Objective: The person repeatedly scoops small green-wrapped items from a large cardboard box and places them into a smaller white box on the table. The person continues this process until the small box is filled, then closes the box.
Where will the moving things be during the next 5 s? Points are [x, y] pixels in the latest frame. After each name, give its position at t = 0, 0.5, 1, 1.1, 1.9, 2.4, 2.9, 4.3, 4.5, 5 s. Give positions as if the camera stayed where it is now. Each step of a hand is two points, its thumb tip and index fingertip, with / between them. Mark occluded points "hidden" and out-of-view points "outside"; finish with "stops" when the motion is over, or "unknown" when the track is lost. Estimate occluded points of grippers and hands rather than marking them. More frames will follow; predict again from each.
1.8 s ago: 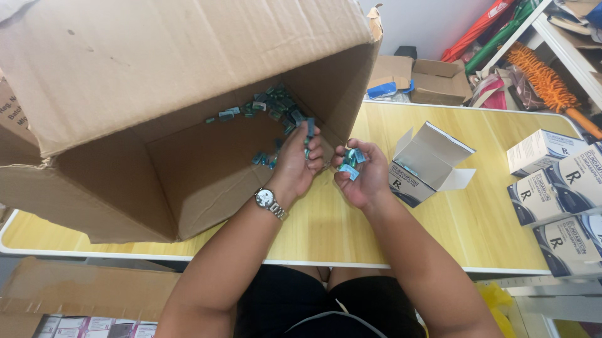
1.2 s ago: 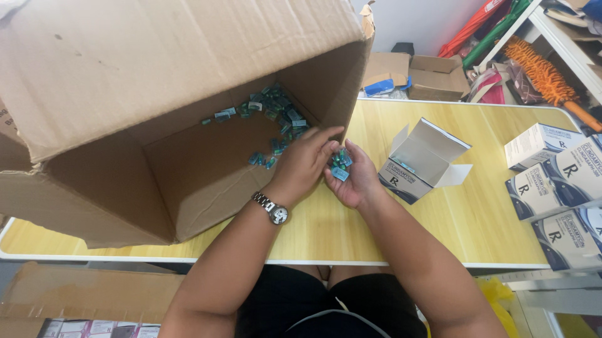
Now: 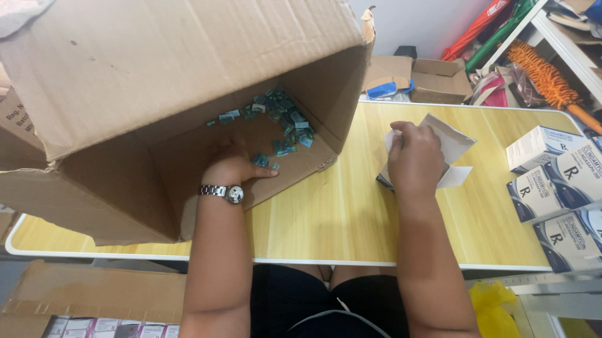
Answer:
handful of green-wrapped packets: [393, 156] [407, 166] stops
bunch of green-wrapped packets: hidden hidden hidden hidden hidden [280, 113] [305, 155] [295, 155] stops
left hand: [275, 177]/[238, 136] [273, 149]/[257, 128] [250, 129]/[205, 114] [254, 123]/[209, 113] [308, 126]/[291, 101] [291, 118]/[282, 111] [317, 152]/[319, 155] [304, 148]/[306, 152] [309, 160]/[310, 164] [308, 154]/[306, 161]
right hand: [396, 134]/[397, 127] [347, 147]/[346, 137] [303, 185]/[293, 169] [303, 186]/[293, 170] [305, 187]/[294, 170] [312, 183]/[304, 175] [311, 166]/[316, 135] [334, 149]/[324, 155] [319, 153]/[315, 157] [329, 149]/[324, 149]

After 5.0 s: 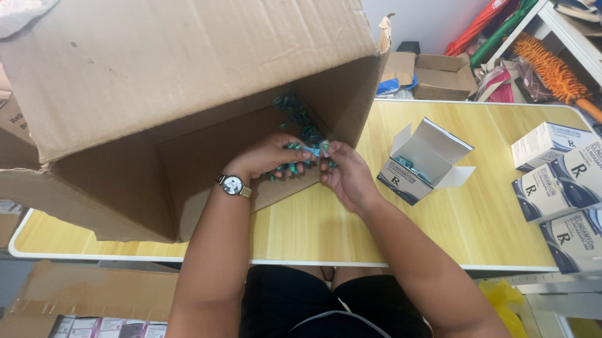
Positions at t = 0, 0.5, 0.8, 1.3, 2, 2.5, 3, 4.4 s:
bunch of green-wrapped packets: [294, 159] [300, 162] [299, 162] [298, 165] [290, 150] [288, 146] [286, 145] [300, 147]
handful of green-wrapped packets: [327, 158] [327, 176] [327, 174] [331, 179] [332, 169] [420, 137] hidden hidden
left hand: [309, 154]/[307, 161] [313, 163]/[310, 172] [310, 161]/[317, 163] [319, 151]/[327, 151] [302, 124]/[314, 128] [296, 116]/[312, 120] [289, 113]/[308, 115] [312, 149]/[314, 142]
right hand: [330, 149]/[326, 149] [323, 151]/[316, 166] [323, 156]/[312, 162] [316, 161]/[312, 162] [336, 150]/[327, 153] [403, 135]/[412, 130] [376, 148]/[376, 145] [315, 139]/[310, 150]

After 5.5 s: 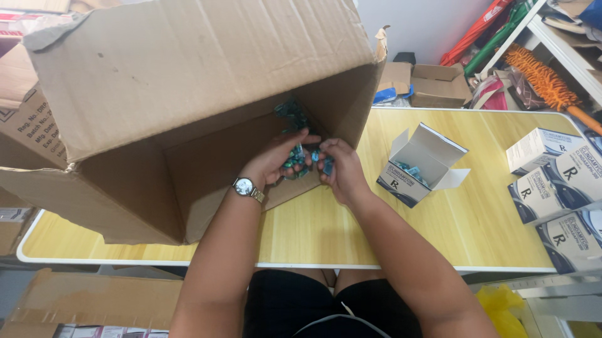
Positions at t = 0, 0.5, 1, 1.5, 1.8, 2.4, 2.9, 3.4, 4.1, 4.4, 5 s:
bunch of green-wrapped packets: [294, 158] [296, 169] [294, 150] [282, 143] [281, 138] [290, 143] [301, 147] stops
handful of green-wrapped packets: [325, 164] [327, 159] [323, 159] [324, 159] [324, 162] [325, 169] [329, 164] [333, 160] [337, 156] [330, 159] [328, 168]
left hand: [306, 130]/[317, 143] [314, 142]/[320, 157] [293, 120]/[304, 129] [280, 116]/[292, 121] [269, 119]/[284, 120] [290, 133]/[294, 122] [302, 131]/[310, 133] [292, 127]/[303, 130] stops
right hand: [327, 146]/[322, 145] [304, 159]/[304, 158] [328, 148]/[328, 144] [308, 157]/[305, 154] [298, 179]/[299, 171] [321, 153]/[320, 150] [310, 160]/[310, 150] [336, 137]/[329, 142] [319, 148]/[318, 147] [309, 156]/[317, 155] [325, 145]/[325, 145]

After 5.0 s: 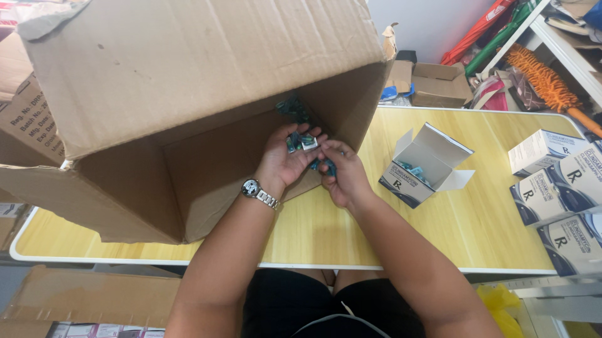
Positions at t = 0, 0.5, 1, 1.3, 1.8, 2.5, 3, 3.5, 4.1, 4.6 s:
handful of green-wrapped packets: [329, 167] [333, 155] [335, 161] [336, 156] [337, 152] [332, 156] [327, 144] [416, 146] [410, 158] [405, 168]
right hand: [326, 144]/[326, 144] [315, 152]/[315, 145] [343, 141]/[334, 146] [318, 146]/[312, 140] [319, 145]/[319, 139] [320, 153]/[321, 137] [325, 147]/[330, 139] [403, 140]/[411, 134] [408, 153]/[407, 149] [324, 164]/[325, 153]

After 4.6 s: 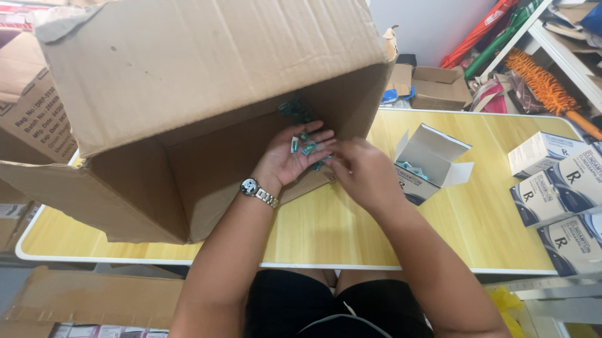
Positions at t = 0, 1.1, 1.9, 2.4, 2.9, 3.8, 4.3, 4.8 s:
handful of green-wrapped packets: hidden [331, 144] [345, 156] [324, 152] [342, 158] [338, 162] stops
left hand: [301, 124]/[320, 125] [304, 122]/[323, 131] [307, 124]/[325, 132] [302, 119]/[323, 128] [302, 119]/[322, 128] [302, 117]/[326, 128] [346, 163]/[339, 131] [305, 169]/[297, 135]
right hand: [331, 164]/[332, 153] [335, 140]/[329, 130] [322, 150]/[331, 150] [321, 159]/[321, 145] [350, 142]/[337, 142] [337, 148]/[335, 147] [330, 149]/[311, 149] [340, 144]/[330, 147]

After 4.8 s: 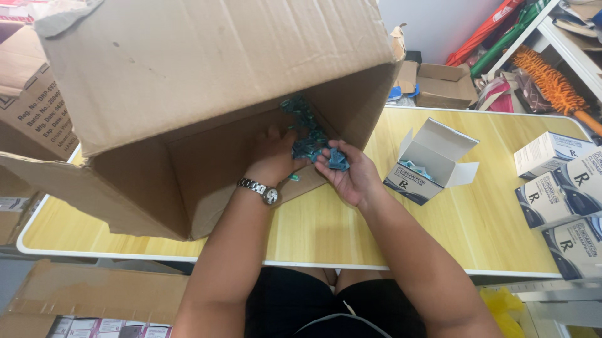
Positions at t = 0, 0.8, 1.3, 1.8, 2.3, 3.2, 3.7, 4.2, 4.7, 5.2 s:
left hand: [306, 166]/[298, 132] [317, 147]/[316, 148] [317, 140]/[320, 144] [321, 144]/[322, 156] [310, 138]/[317, 143] [313, 141]/[311, 126] [318, 129]/[314, 123] [320, 128]/[325, 121] [288, 158]/[283, 153] [317, 165]/[312, 159]
right hand: [343, 142]/[332, 145] [342, 141]/[324, 148] [332, 150]/[330, 147] [331, 142]/[326, 144] [330, 143]/[322, 150] [331, 141]/[323, 152] [332, 149]/[325, 150] [325, 150]/[320, 152] stops

